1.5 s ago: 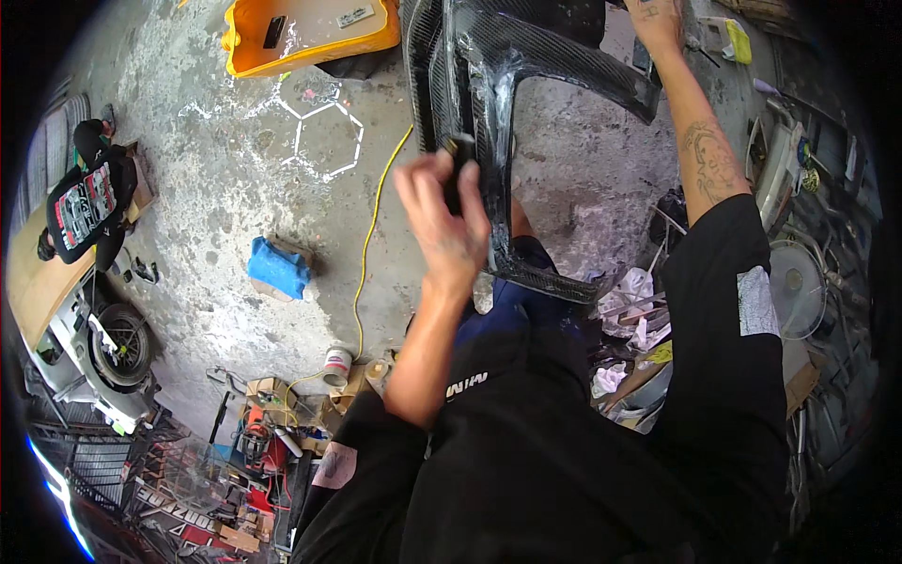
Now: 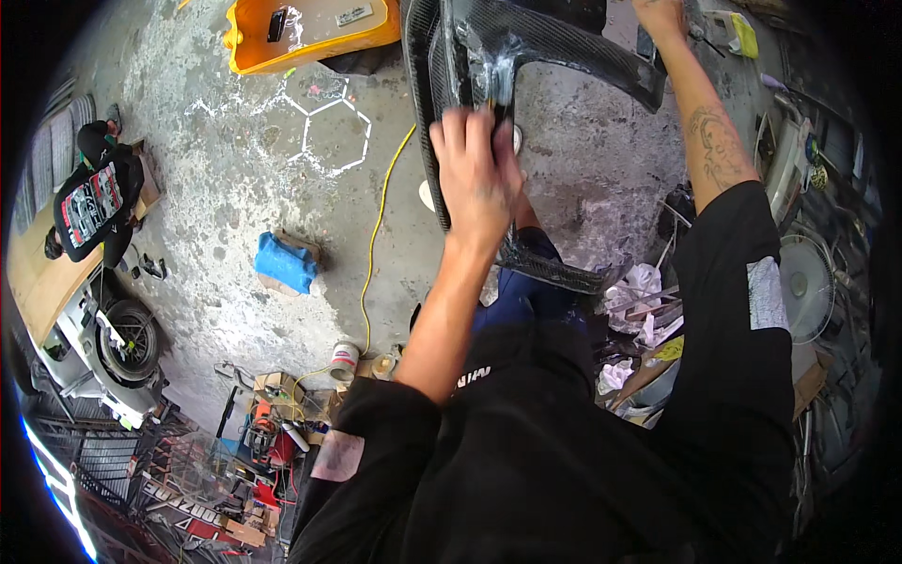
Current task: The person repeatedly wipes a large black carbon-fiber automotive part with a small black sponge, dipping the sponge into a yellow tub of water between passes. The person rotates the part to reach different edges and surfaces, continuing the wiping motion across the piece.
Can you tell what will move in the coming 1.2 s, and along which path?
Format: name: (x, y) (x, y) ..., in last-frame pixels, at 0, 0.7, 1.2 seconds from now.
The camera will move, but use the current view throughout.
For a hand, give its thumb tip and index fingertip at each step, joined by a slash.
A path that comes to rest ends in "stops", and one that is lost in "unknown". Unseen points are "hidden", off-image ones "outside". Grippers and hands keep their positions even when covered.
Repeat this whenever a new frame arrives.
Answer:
small black sponge: (488, 121) (492, 65) (492, 126)
left hand: (504, 127)/(495, 119) (504, 94)/(494, 91) (510, 121)/(498, 111)

